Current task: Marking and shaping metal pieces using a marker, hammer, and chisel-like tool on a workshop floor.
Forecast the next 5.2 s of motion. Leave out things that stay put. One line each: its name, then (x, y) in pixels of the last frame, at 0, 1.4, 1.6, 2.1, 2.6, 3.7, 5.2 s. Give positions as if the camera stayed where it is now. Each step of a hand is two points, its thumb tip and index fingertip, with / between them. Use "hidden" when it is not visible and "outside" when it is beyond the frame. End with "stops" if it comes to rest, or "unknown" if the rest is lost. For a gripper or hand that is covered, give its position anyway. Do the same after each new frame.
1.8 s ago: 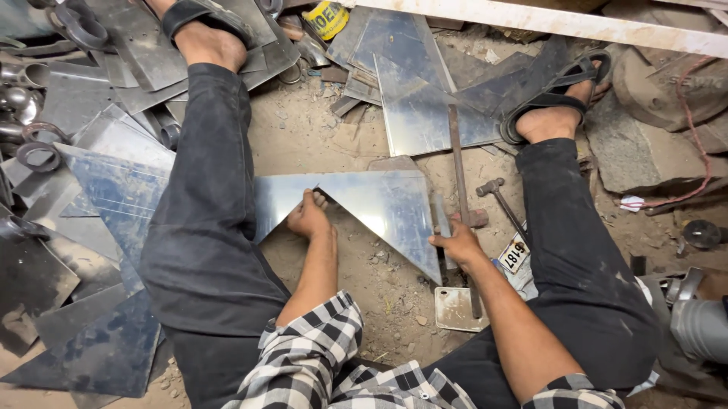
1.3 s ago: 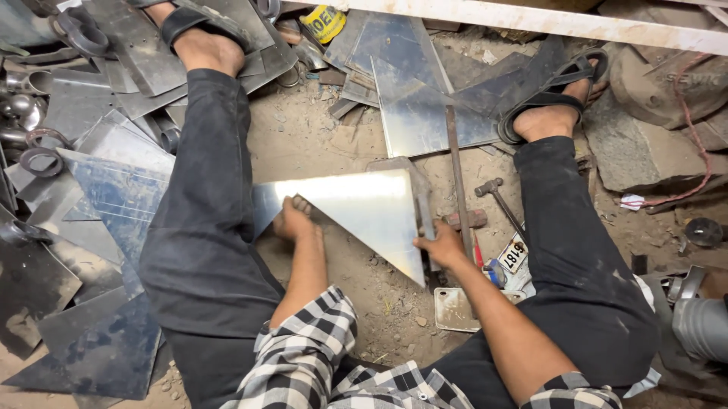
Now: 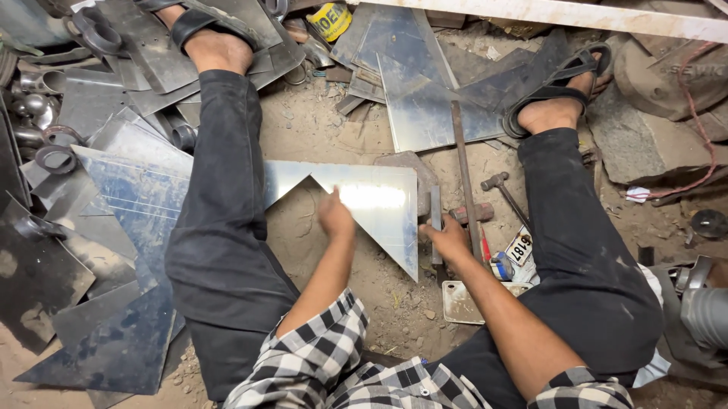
notched zigzag metal sheet: (345, 183) (329, 187) stops
short steel ruler: (437, 219) (356, 184) (362, 191) (378, 207) stops
left hand: (335, 190)/(340, 198) (359, 191)/(352, 181) (363, 199)/(357, 189) (377, 214)/(373, 203) stops
right hand: (422, 228)/(430, 222) (413, 244)/(418, 242) (412, 252)/(416, 250) stops

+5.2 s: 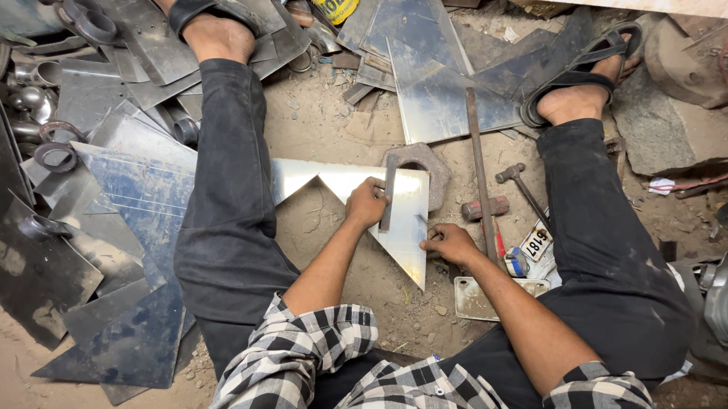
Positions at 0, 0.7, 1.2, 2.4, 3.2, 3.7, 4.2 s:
notched zigzag metal sheet: (344, 178) (344, 178) (344, 178) (354, 179) (351, 201) (348, 204) (349, 208)
short steel ruler: (388, 193) (388, 194) (389, 196) (410, 195) (409, 222) (412, 213) (422, 214)
thin chisel-like scribing tool: (436, 236) (436, 236) (435, 239) (425, 234) (421, 250) (433, 229) (447, 227)
left hand: (388, 198)/(383, 188) (389, 199)/(383, 187) (390, 201)/(384, 191) (409, 206)/(419, 180) (418, 222)/(407, 197) (413, 215)/(397, 177) (427, 224)/(404, 183)
right hand: (422, 245)/(428, 242) (422, 246)/(429, 243) (421, 249)/(426, 247) (417, 254)/(430, 251) (409, 272)/(416, 269) (414, 247)/(416, 242) (430, 238)/(433, 238)

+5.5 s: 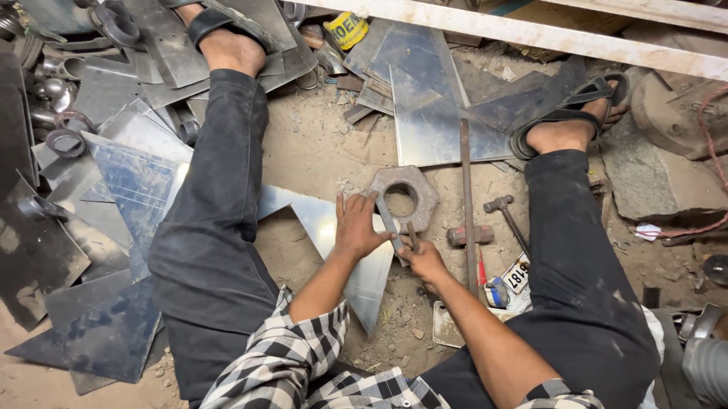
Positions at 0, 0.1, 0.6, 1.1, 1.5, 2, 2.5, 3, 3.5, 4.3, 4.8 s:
thin chisel-like scribing tool: (413, 237) (410, 237) (412, 236) (412, 237) (420, 238) (424, 229) (428, 223) (422, 227) (412, 226) (400, 235) (396, 229)
right hand: (397, 249)/(394, 239) (395, 248)/(390, 242) (397, 248)/(396, 247) (398, 249)/(399, 247) (405, 253)/(408, 251) (418, 242)/(432, 229) (428, 233)/(427, 232) (420, 238)/(423, 218) (416, 240)/(419, 222) (407, 251)/(400, 227) (409, 253)/(397, 231)

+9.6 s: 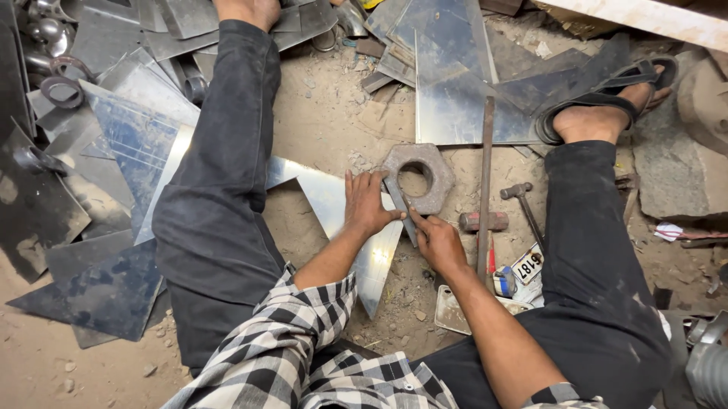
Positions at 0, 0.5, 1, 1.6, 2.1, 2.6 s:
thin chisel-like scribing tool: (412, 211) (409, 211) (411, 215) (435, 214) (430, 214) (415, 217)
right hand: (419, 232)/(410, 209) (420, 235)/(410, 211) (422, 237)/(410, 215) (439, 227)/(439, 203) (431, 223)/(431, 213) (424, 231)/(427, 207)

